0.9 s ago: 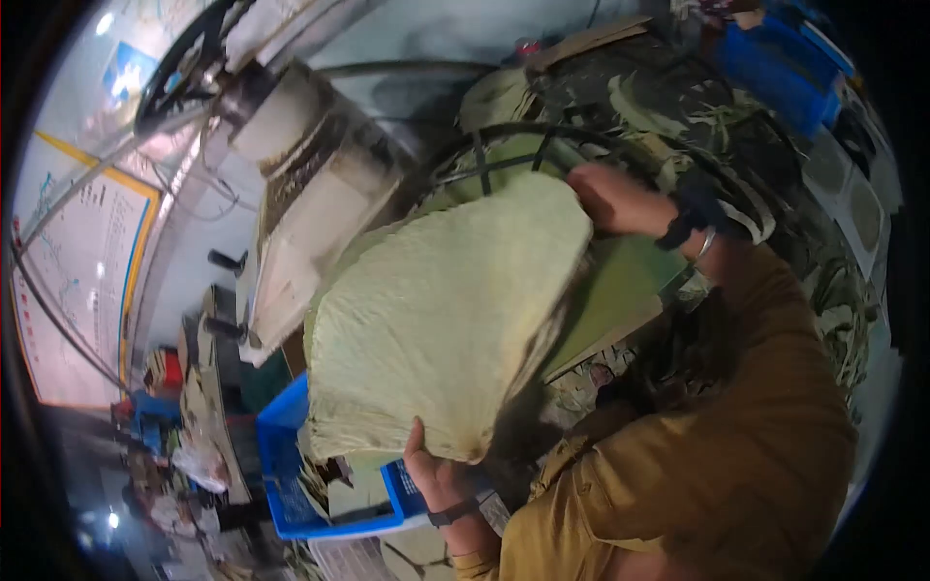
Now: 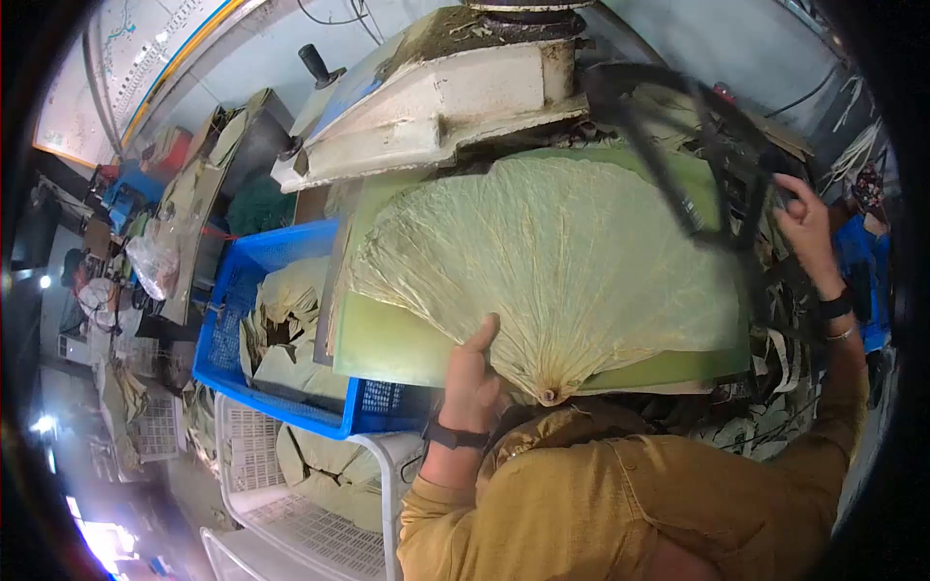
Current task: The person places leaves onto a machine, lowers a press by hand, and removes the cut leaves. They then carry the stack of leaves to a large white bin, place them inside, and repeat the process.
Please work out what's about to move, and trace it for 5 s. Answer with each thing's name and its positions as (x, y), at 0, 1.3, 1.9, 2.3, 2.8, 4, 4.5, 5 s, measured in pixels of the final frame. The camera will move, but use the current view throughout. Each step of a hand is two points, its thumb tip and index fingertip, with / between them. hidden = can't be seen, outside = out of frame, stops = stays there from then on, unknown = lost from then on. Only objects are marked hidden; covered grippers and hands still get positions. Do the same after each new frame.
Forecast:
black fan-shaped cutting die: (690, 153) (570, 258) (555, 251) stops
white and blue press swing arm: (429, 99) (429, 99) (429, 99) (425, 107) (415, 132) (547, 222) (553, 232) (439, 192)
left hand: (490, 317)/(497, 308) (421, 305)/(411, 256) (430, 307)/(413, 274) (256, 114)/(245, 115) (241, 159)/(244, 160) (410, 337)/(435, 330) (418, 335)/(436, 328) (244, 187)/(261, 190)
right hand: (782, 215)/(777, 179) (701, 321)/(699, 274) (698, 299)/(707, 281) (683, 317)/(697, 270) (677, 310)/(695, 273) (702, 340)/(684, 335) (688, 346)/(669, 342) (581, 227)/(580, 191)

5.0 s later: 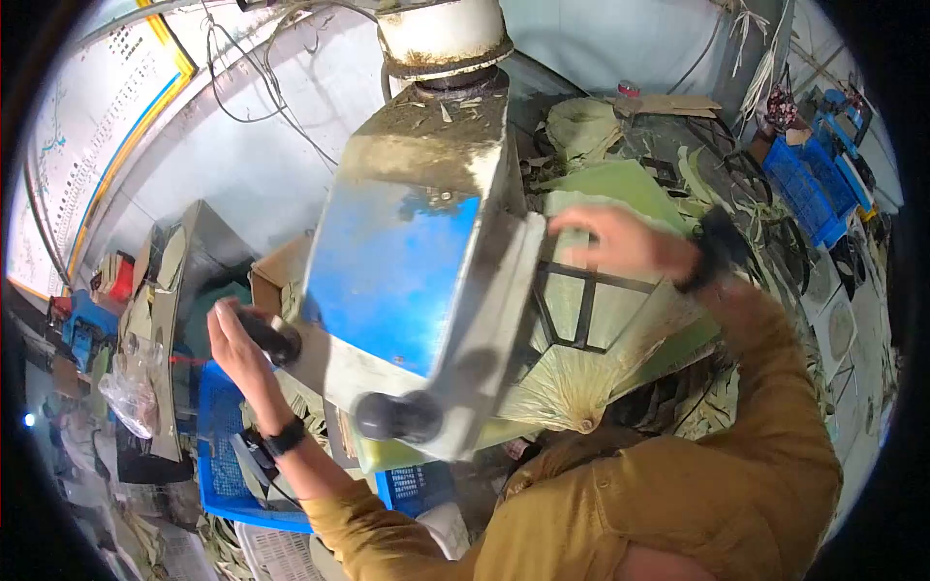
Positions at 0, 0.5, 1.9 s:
white and blue press swing arm: (407, 269) (363, 216) (391, 183)
left hand: (224, 308)/(241, 308) (234, 279)/(224, 265) (199, 268)/(187, 271)
right hand: (567, 261)/(553, 230) (512, 230)/(512, 196) (699, 354)/(713, 315)

